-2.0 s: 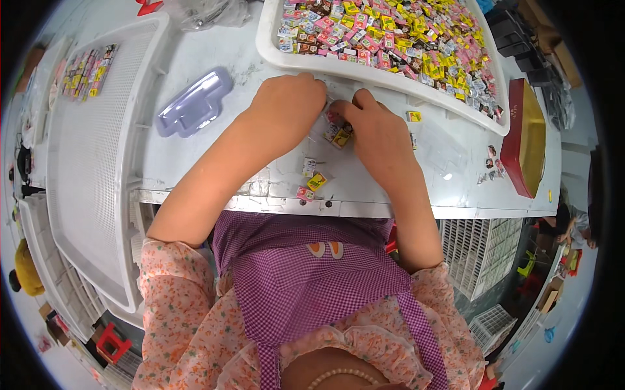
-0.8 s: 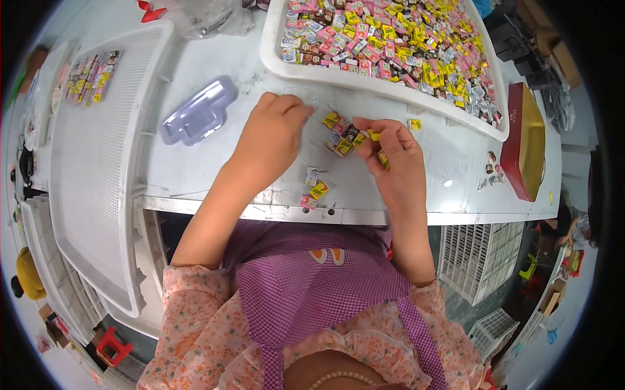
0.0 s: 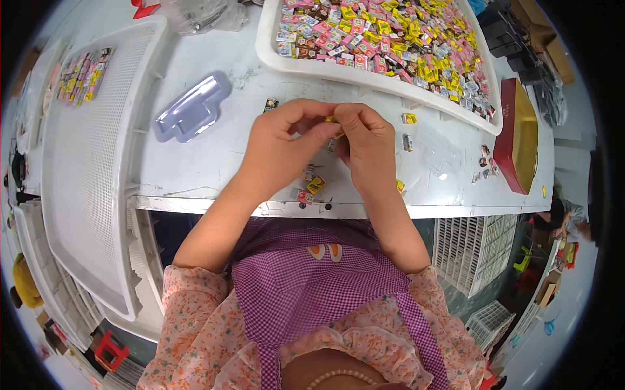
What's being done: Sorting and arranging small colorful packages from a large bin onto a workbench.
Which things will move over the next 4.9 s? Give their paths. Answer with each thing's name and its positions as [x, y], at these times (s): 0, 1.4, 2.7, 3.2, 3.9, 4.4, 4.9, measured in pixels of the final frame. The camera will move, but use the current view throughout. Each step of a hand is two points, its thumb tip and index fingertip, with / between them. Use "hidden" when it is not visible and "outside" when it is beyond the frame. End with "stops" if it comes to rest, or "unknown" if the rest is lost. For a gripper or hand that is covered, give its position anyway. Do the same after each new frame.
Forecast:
yellow mini package: [332, 120] [317, 118] [315, 124] stops
white and blue mini package: [407, 142] hidden [332, 159] [306, 119] hidden hidden hidden
dark brown mini package: hidden [429, 163] [359, 185] hidden hidden hidden hidden
left hand: [331, 130]/[333, 108] [290, 143]/[312, 125] [319, 162]/[325, 152] [298, 112]/[303, 108] [318, 145]/[328, 115] [333, 171]/[337, 124] [324, 145]/[331, 102]
right hand: [339, 107]/[328, 111] [414, 150]/[411, 129] [332, 172]/[335, 165] [337, 155]/[345, 134] [334, 155]/[339, 133] [402, 70]/[410, 58] [392, 61]/[402, 57]

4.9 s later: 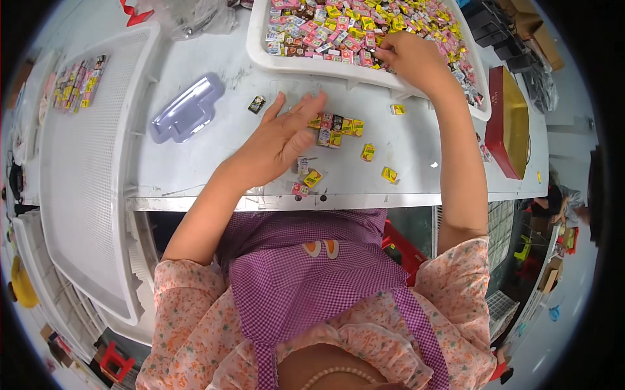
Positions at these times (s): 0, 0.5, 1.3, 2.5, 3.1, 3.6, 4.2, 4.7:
clear blister tray filled with mini packages: [331, 128] [331, 128] [331, 128] [331, 128] [321, 133] [258, 112] [341, 121] [343, 118]
pink mini package: hidden [397, 57] [314, 121] [336, 132] stops
dark brown mini package: hidden hidden hidden [371, 154] [371, 153] [393, 156] hidden hidden
left hand: [316, 139]/[321, 99] [297, 108]/[308, 92] [305, 127]/[312, 113] [313, 154]/[314, 111] [286, 122]/[292, 111] [222, 133]/[227, 128] [311, 120]/[312, 108] [308, 128]/[306, 127]
right hand: [378, 56]/[388, 52] [402, 53]/[396, 64] [329, 112]/[327, 106] [350, 149]/[357, 123] [349, 154]/[364, 115] [367, 143]/[373, 122] [341, 144]/[341, 127] [335, 143]/[339, 126]

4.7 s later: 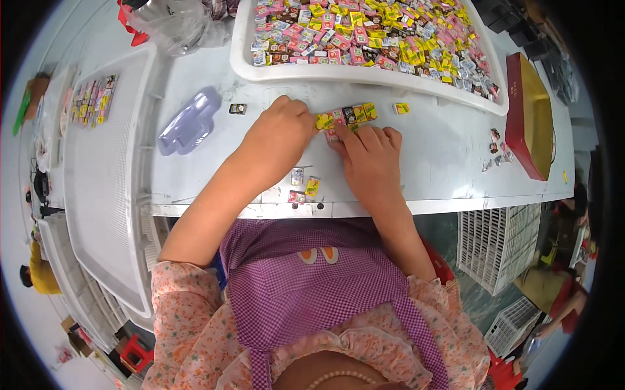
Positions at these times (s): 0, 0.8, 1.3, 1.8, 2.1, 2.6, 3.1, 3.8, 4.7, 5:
yellow mini package: [319, 122] hidden hidden [310, 114] [322, 136] [329, 153] [335, 161] [326, 181] [322, 176] [323, 176]
dark brown mini package: hidden hidden hidden hidden hidden hidden [372, 171] [369, 187] [354, 192] hidden
left hand: [306, 132]/[304, 131] [312, 130]/[317, 118] [308, 129]/[313, 117] [305, 121]/[310, 106] [314, 140]/[320, 128] [319, 153]/[325, 146] [317, 163]/[326, 154] [318, 195]/[326, 164] [312, 185]/[321, 164] [314, 198]/[322, 164]
right hand: [336, 146]/[338, 128] [334, 145]/[337, 129] [333, 146]/[336, 130] [332, 146]/[336, 130] [332, 156]/[336, 130] [337, 161]/[336, 141] [339, 166]/[338, 148] [334, 186]/[341, 171] [323, 191]/[330, 184] [328, 189]/[329, 181]

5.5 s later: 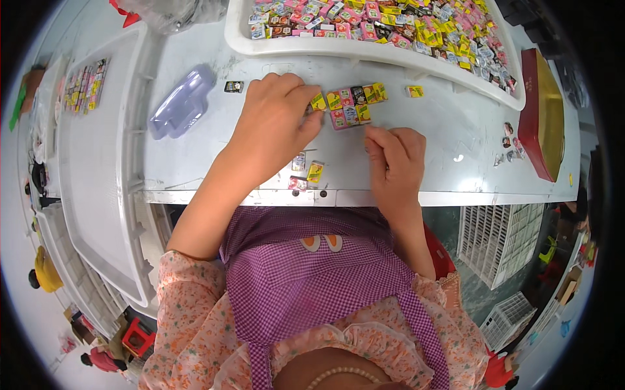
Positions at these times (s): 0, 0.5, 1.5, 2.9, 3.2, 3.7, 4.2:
clear blister tray filled with mini packages: [349, 104] [349, 104] [349, 104] [349, 104] [348, 103] [338, 105] [323, 107]
left hand: [314, 114]/[316, 93] [312, 110]/[320, 93] [329, 154]/[334, 98] [365, 146]/[372, 93] [320, 102]/[318, 70] [310, 102]/[310, 80] [295, 114]/[301, 94]
right hand: [364, 143]/[365, 132] [340, 145]/[344, 118] [391, 123]/[396, 97] [386, 117]/[382, 95] [383, 118]/[374, 92] [372, 118]/[362, 91] [383, 117]/[374, 88]

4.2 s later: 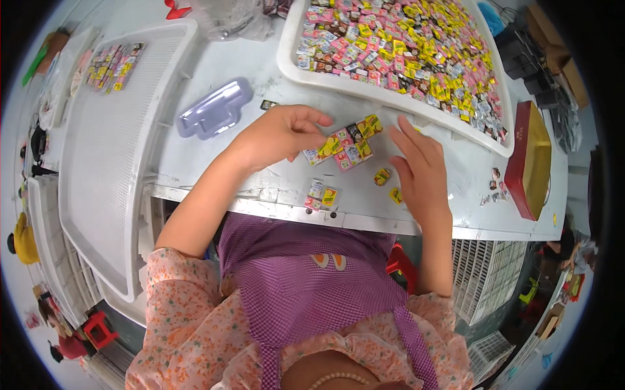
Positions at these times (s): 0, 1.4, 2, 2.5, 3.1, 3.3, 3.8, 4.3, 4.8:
clear blister tray filled with mini packages: [348, 142] [135, 62] stops
left hand: [322, 144]/[328, 127] [128, 60]/[128, 59] [143, 46]/[150, 46] [153, 54]/[141, 46] [156, 49]/[142, 45] [157, 50]/[143, 45] [148, 58]/[141, 49] [156, 54]/[139, 46] [149, 62]/[130, 48]
right hand: [394, 159]/[392, 133] [364, 195]/[359, 185] [363, 197]/[359, 186] [365, 199]/[360, 189] [367, 200]/[362, 191] [366, 200]/[361, 191] [365, 201]/[361, 191] stops

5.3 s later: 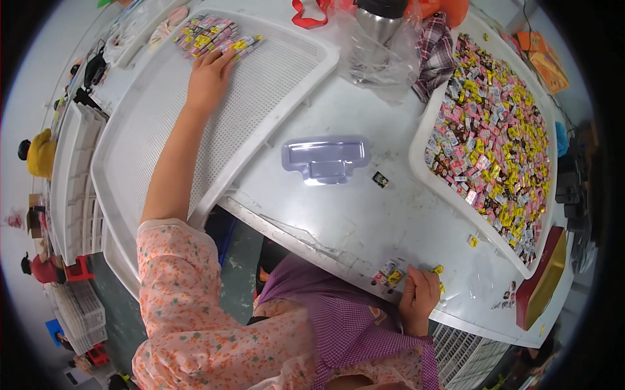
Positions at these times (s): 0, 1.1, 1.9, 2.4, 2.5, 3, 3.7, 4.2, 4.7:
stack of translucent purple blister trays: [325, 158] [325, 158] [344, 217] [365, 221] [369, 222] [377, 229] [356, 209] [316, 188] [316, 188]
empty clear blister tray: hidden hidden hidden hidden hidden [387, 228] [439, 237] [423, 229] [419, 222]
dark brown mini package: hidden hidden hidden hidden hidden hidden [472, 264] [458, 257] hidden
left hand: [228, 63]/[230, 51] [264, 118]/[265, 89] [330, 245]/[348, 210] [341, 243]/[366, 203] [341, 242]/[371, 203] [346, 248]/[378, 193] [334, 186]/[355, 181] [366, 279]/[388, 267] [377, 271]/[391, 262]
right hand: [408, 277]/[409, 269] [412, 275]/[412, 267] [404, 288]/[420, 273] [399, 244]/[414, 224] [397, 229]/[407, 211] [407, 227]/[411, 227] [465, 248]/[466, 251] [452, 246]/[459, 235] [447, 241]/[448, 232]

